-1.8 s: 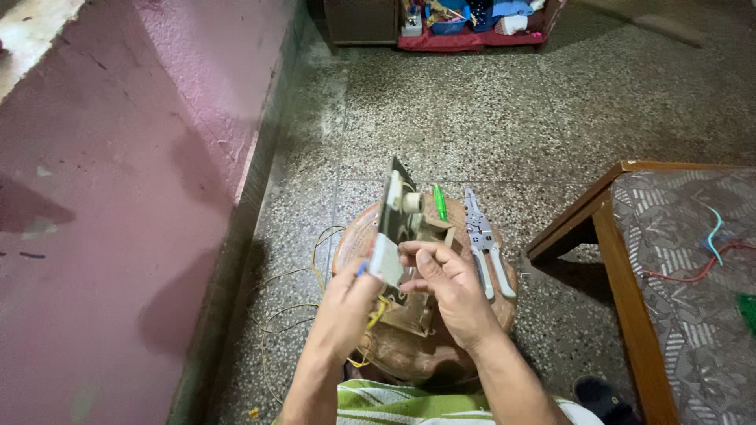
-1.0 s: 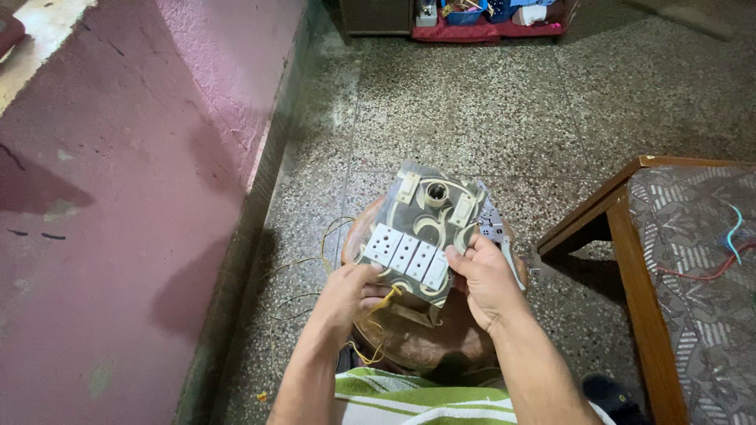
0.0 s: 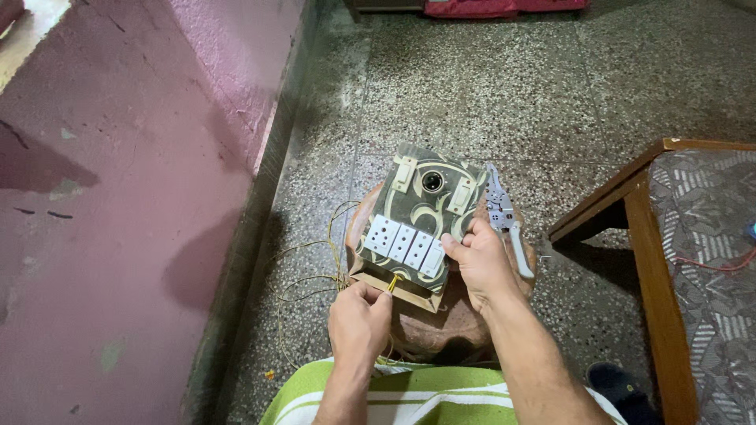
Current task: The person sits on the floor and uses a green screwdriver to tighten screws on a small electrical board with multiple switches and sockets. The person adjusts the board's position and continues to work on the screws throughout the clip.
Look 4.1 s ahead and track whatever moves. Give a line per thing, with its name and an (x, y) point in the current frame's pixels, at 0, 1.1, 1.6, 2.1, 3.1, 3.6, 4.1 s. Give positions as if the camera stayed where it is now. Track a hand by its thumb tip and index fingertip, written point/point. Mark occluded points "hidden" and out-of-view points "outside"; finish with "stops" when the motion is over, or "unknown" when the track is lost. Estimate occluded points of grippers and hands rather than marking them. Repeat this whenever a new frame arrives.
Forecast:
patterned electrical switchboard: (422, 222) (413, 236) (413, 237) (409, 241) (416, 245) stops
left hand: (385, 294)/(380, 300) (388, 296)/(360, 268) (384, 298)/(352, 269) (384, 301)/(353, 270) (400, 304)/(367, 276) (405, 308)/(367, 268) (388, 288)/(371, 278)
right hand: (444, 238)/(446, 222) (438, 247)/(441, 236) (440, 243)/(445, 231) (434, 251)/(448, 233) (442, 254)/(465, 238) (444, 255)/(469, 241) (444, 254)/(471, 241)

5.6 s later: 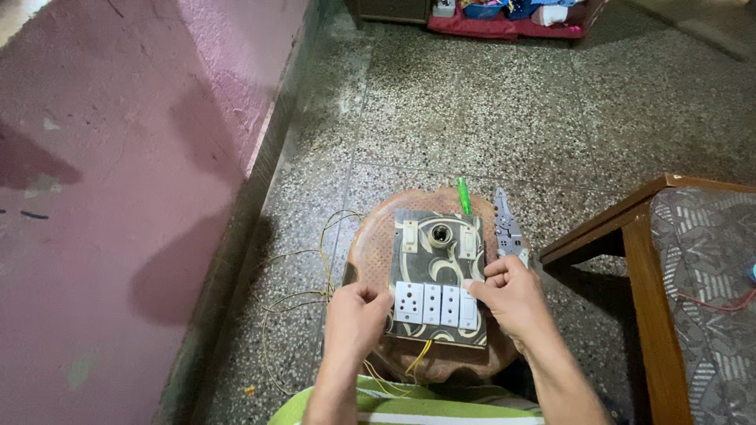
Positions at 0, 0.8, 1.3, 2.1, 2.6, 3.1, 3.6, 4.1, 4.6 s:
small green tester screwdriver: (464, 199) (464, 199) (464, 199) (464, 199) (464, 199) (464, 199) (469, 196) (470, 173) (514, 286)
left hand: (385, 295)/(382, 300) (400, 279)/(385, 291) (401, 280)/(383, 292) (402, 278)/(384, 292) (400, 281)/(379, 292) (399, 282)/(383, 290) (400, 279)/(382, 289) (399, 279)/(382, 289) (395, 275)/(379, 279)
right hand: (468, 285)/(484, 274) (466, 292)/(479, 278) (466, 288)/(477, 281) (469, 288)/(481, 280) (474, 284)/(478, 281) (485, 244)/(491, 241) (461, 209)/(487, 197) (461, 190)/(472, 189) (495, 304)/(494, 283)

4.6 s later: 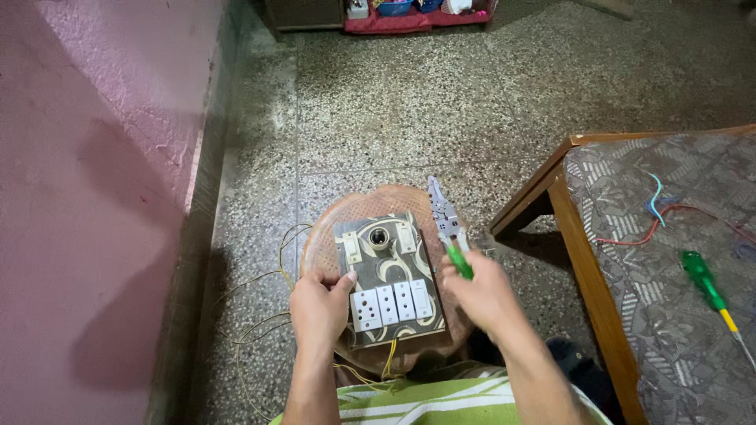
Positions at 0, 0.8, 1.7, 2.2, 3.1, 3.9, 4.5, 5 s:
patterned electrical switchboard: (387, 279) (383, 272) stops
small green tester screwdriver: (459, 262) (436, 312) (432, 322) (428, 332) (423, 331) (551, 268) (717, 257) (677, 249)
large green and yellow screwdriver: (717, 302) (717, 302) (717, 302) (717, 302) (717, 302) (717, 302) (746, 280) outside
left hand: (351, 275)/(337, 283) (346, 275)/(334, 276) (354, 283)/(354, 277) (375, 289)/(356, 281) (402, 319)/(360, 274) (399, 319)/(349, 274) stops
right hand: (446, 282)/(443, 263) (418, 333)/(434, 289) (424, 329)/(435, 302) (440, 339)/(432, 312) (440, 339)/(431, 308) (525, 269)/(529, 268) (709, 272)/(730, 269) (665, 255)/(677, 253)

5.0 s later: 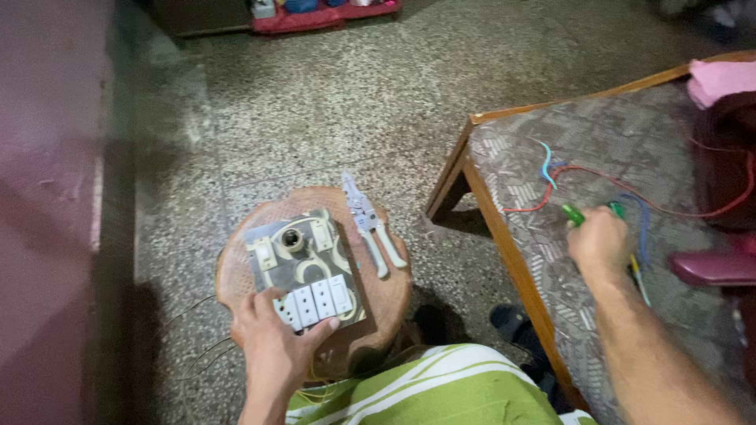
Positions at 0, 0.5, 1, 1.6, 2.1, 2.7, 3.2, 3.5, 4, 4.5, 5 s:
small green tester screwdriver: (574, 215) (477, 215) (382, 275) (375, 276) (366, 276) (353, 279) (354, 276) (366, 269) (379, 250) (373, 254) (368, 260)
large green and yellow screwdriver: (631, 251) (605, 258) stops
right hand: (567, 222)/(576, 218) (463, 227)/(467, 220) (364, 292)/(363, 287) (359, 298)/(351, 291) (356, 296)/(353, 290) (349, 289)/(359, 282) (350, 290)/(358, 288) (361, 285)/(360, 274) (378, 272)/(375, 255) (374, 277)/(368, 258) (377, 278)/(367, 262)

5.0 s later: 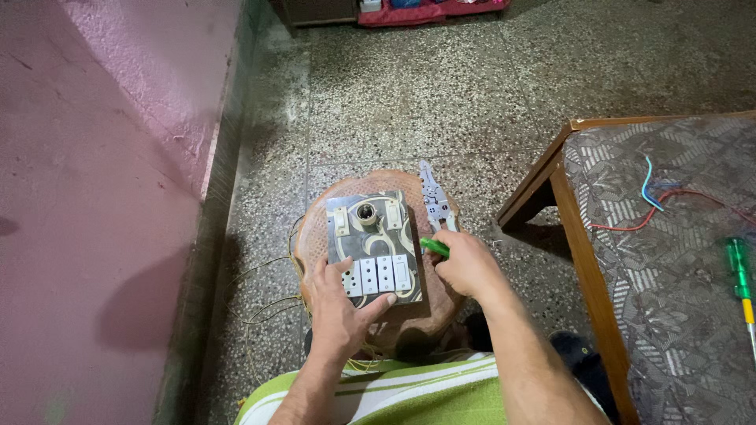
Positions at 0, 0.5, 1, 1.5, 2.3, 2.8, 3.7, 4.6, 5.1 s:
small green tester screwdriver: (435, 248) (463, 213) (433, 232) (431, 232) (422, 239) (420, 247) (423, 248) (418, 254) (417, 247)
right hand: (441, 268)/(434, 251) (453, 212)/(440, 204) (425, 236)/(430, 204) (424, 236)/(427, 208) (425, 247)/(413, 219) (430, 251)/(411, 229) (435, 252)/(416, 230) (433, 261)/(409, 242) (412, 257)/(409, 231)

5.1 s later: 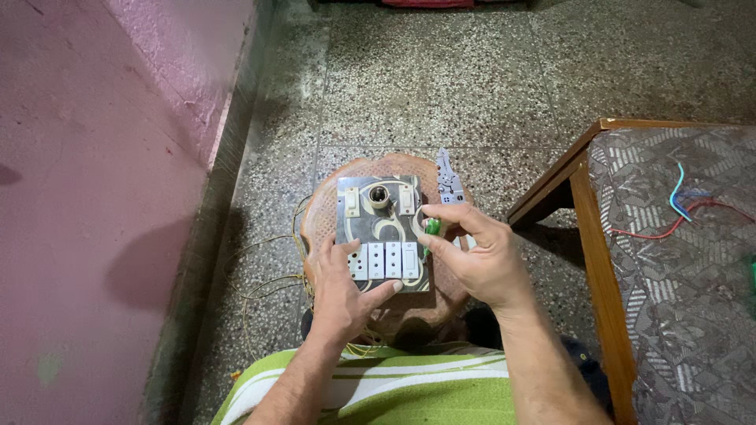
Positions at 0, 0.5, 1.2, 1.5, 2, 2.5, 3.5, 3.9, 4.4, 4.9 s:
right hand: (423, 242)/(423, 214) (421, 242)/(420, 224) (430, 237)/(419, 202) (416, 237)/(416, 211) (432, 234)/(434, 203) (422, 231)/(429, 204) (429, 233)/(429, 208) (412, 230)/(427, 210) (425, 241)/(415, 212) (422, 236)/(429, 214)

